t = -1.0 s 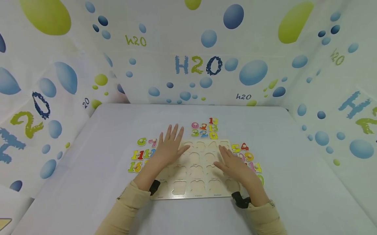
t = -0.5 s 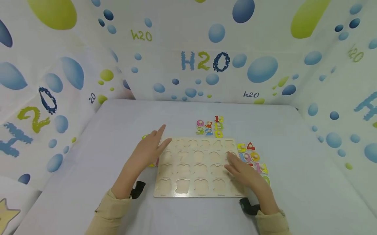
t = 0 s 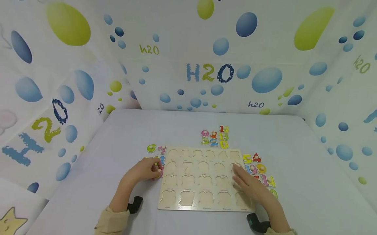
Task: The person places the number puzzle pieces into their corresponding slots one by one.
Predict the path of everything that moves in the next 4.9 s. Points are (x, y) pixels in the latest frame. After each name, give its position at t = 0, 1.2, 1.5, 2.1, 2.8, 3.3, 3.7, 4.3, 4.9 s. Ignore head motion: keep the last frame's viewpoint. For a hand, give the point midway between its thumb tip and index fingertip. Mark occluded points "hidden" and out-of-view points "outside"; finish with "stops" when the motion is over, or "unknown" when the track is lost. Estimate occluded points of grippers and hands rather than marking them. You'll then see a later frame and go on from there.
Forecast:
green and pink number 17 piece: (157, 172) (188, 197) stops
green and yellow number 16 piece: (144, 174) (144, 174) (144, 174) (143, 173) (168, 198) stops
green and blue number 12 piece: (160, 160) (160, 160) (160, 160) (160, 160) (160, 160) (160, 160) (160, 160) (160, 160) (184, 174)
left hand: (156, 171) (184, 198) (178, 186) (140, 173) (165, 199) (165, 189) (156, 161) (155, 159) (179, 172)

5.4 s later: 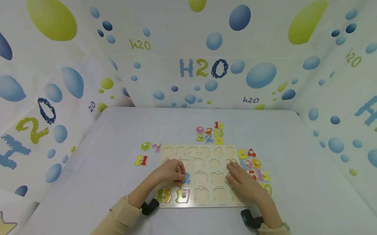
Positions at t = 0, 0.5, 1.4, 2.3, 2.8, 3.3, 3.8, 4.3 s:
yellow and red number 11 piece: (141, 161) (147, 161) (156, 163) (165, 179) stops
pink number 7 piece: (156, 148) (156, 148) (156, 148) (156, 148) (156, 147) (159, 146) (182, 163) (183, 164)
left hand: (179, 177) (163, 161) (153, 164) (163, 178) (154, 145) (159, 144) (181, 161) (183, 160)

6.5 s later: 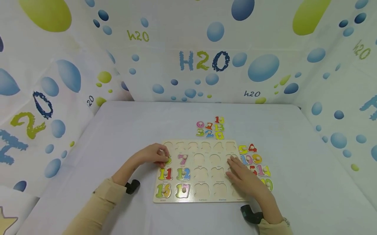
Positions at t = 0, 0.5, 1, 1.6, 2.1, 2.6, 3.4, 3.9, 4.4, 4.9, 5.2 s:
green number 3 piece: (200, 132) (200, 132) (200, 132) (198, 133) (199, 145) (206, 147) stops
blue number 2 piece: (209, 133) (209, 133) (209, 133) (209, 133) (209, 133) (209, 133) (210, 134) (204, 135) (193, 146) stops
left hand: (164, 160) (164, 161) (183, 129) (196, 131) (196, 143) (203, 146) (206, 131) (201, 133) (190, 144) (190, 143) (195, 124)

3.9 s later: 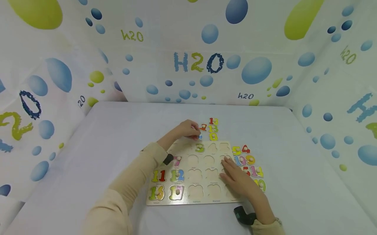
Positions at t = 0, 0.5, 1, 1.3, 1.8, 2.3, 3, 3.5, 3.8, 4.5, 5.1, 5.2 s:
blue number 2 piece: (199, 136) (187, 148) stops
pink number 0 piece: (194, 126) (194, 126) (194, 126) (194, 126) (197, 128) (197, 129) (163, 146) stops
left hand: (195, 134) (184, 146) (184, 144) (190, 125) (193, 127) (194, 129) (159, 145) (159, 149) (158, 150) unknown

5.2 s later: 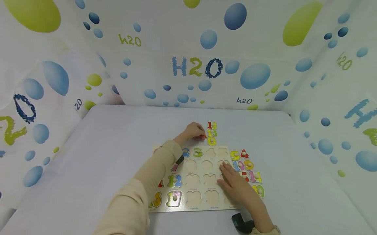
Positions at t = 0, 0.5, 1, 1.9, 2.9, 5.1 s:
orange-red number 1 piece: (203, 136) (176, 142) (171, 152) stops
left hand: (200, 133) (177, 138) (169, 151) (169, 148) (150, 164) unknown

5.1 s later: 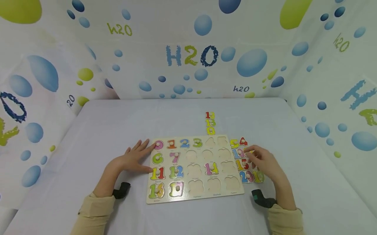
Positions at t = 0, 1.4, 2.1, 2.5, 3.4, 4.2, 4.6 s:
yellow and red number 15 piece: (242, 164) (243, 164) (228, 167) stops
yellow and green number 19 piece: (258, 176) (258, 176) (258, 176) (258, 176) (218, 180) (214, 185) (214, 185)
right hand: (235, 155) (239, 162) (223, 167) (249, 166) (214, 180) (222, 177) (241, 177)

